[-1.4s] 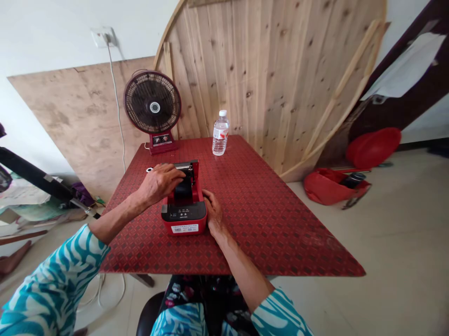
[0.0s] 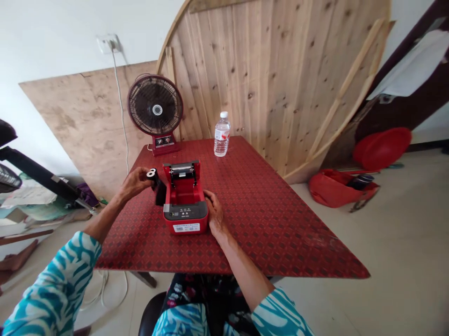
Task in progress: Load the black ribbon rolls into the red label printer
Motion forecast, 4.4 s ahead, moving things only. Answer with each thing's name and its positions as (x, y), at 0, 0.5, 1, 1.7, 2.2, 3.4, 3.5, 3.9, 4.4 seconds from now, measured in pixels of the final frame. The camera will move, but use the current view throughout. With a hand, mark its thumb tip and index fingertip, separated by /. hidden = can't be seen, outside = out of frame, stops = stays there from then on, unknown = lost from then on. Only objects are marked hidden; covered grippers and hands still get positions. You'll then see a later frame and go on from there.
black ribbon roll: hidden hidden hidden (138, 166) (168, 187) (187, 197) (188, 197) stops
black ribbon roll: (154, 179) (161, 171) (164, 179) stops
left hand: (153, 181)/(150, 174) (162, 174)/(162, 166) (158, 168)/(159, 164) (140, 165)/(142, 162) (170, 187)/(167, 179) (187, 204)/(189, 205) (188, 201)/(189, 202) (193, 203)/(189, 207) (191, 195)/(190, 199)

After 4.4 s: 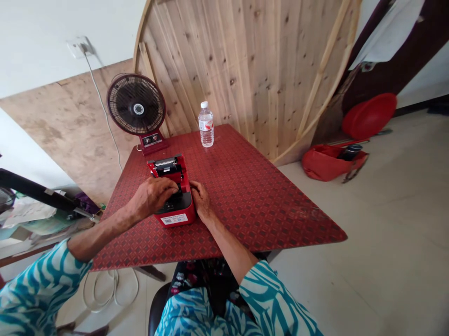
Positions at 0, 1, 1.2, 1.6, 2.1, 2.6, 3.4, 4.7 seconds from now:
black ribbon roll: (176, 189) hidden hidden hidden hidden (175, 194) (172, 194) (137, 189)
left hand: (176, 189)/(177, 192) (174, 220)/(175, 204) (163, 210)/(161, 194) (151, 202)/(155, 196) (159, 204)/(160, 195) (159, 204)/(159, 195) (174, 197)/(179, 193) (156, 177)/(155, 173)

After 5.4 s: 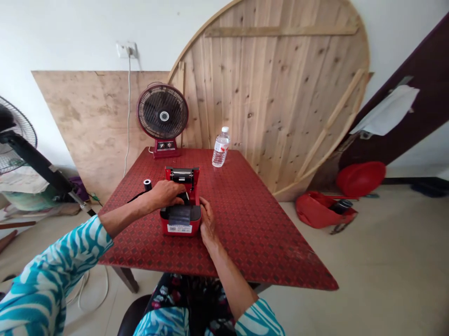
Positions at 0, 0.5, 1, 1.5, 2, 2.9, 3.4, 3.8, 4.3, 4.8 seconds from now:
left hand: (182, 203)/(184, 194) (182, 200)/(184, 200) (178, 208)/(181, 207) (182, 220)/(185, 222) (178, 228)/(185, 221) (171, 219)/(171, 205) (166, 206)/(167, 196) (166, 208)/(166, 195) (165, 209)/(167, 195) (179, 193)/(187, 197)

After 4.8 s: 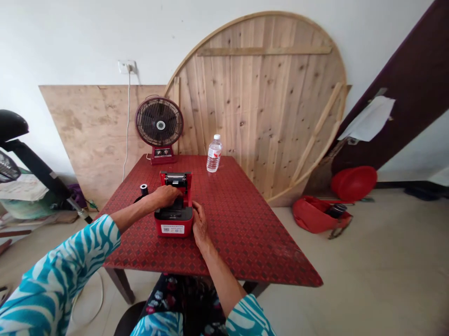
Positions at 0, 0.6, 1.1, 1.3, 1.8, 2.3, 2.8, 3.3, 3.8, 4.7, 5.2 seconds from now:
black ribbon roll: (145, 190) (145, 190) (145, 190) (145, 190) (145, 190) (145, 190) (145, 190) (130, 188) (157, 198) (176, 202) (177, 203)
black ribbon roll: (177, 202) (177, 202) (178, 199) (174, 195) (145, 177) (159, 184) stops
left hand: (174, 196)/(181, 199) (176, 206)/(181, 205) (177, 203)/(183, 196) (173, 196)/(180, 189) (145, 177)/(145, 171) (159, 183)/(160, 178) (145, 185)/(148, 183) (133, 177)/(142, 182) (158, 197)/(167, 190) (180, 203)/(183, 204) (180, 199)/(184, 200)

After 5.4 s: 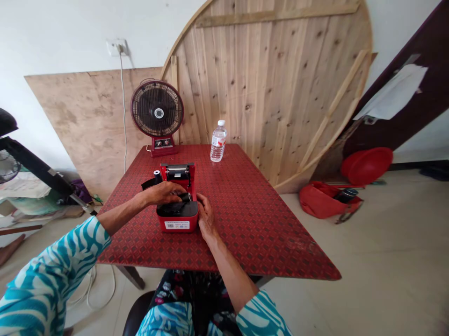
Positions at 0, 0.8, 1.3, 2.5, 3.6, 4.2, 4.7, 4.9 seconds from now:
left hand: (181, 202)/(188, 199) (176, 201)/(185, 200) (176, 201)/(185, 202) (167, 228)/(176, 204) (179, 205)/(180, 205) (176, 227)/(182, 220) stops
right hand: (196, 201)/(194, 194) (197, 201)/(194, 194) (197, 201)/(194, 194) (197, 201)/(194, 194) (197, 201)/(194, 194) (199, 199)/(196, 193) (201, 167)/(192, 169) (196, 182)/(193, 184)

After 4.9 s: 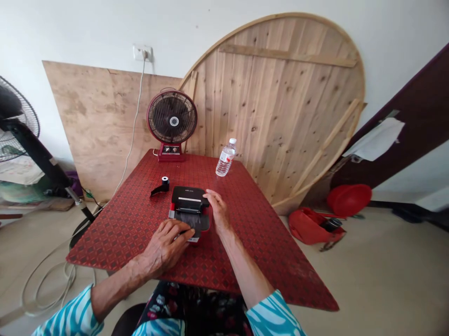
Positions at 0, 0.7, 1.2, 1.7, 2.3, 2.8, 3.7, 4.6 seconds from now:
left hand: (185, 240)/(196, 232) (183, 228)/(182, 210) (175, 234)/(178, 214) (173, 206)/(171, 202) (171, 205)/(173, 201) (173, 207)/(174, 201) (174, 207)/(175, 201) (172, 201)/(174, 197)
right hand: (209, 194)/(204, 195) (206, 205)/(201, 198) (210, 208)/(204, 199) (207, 213)/(202, 205) stops

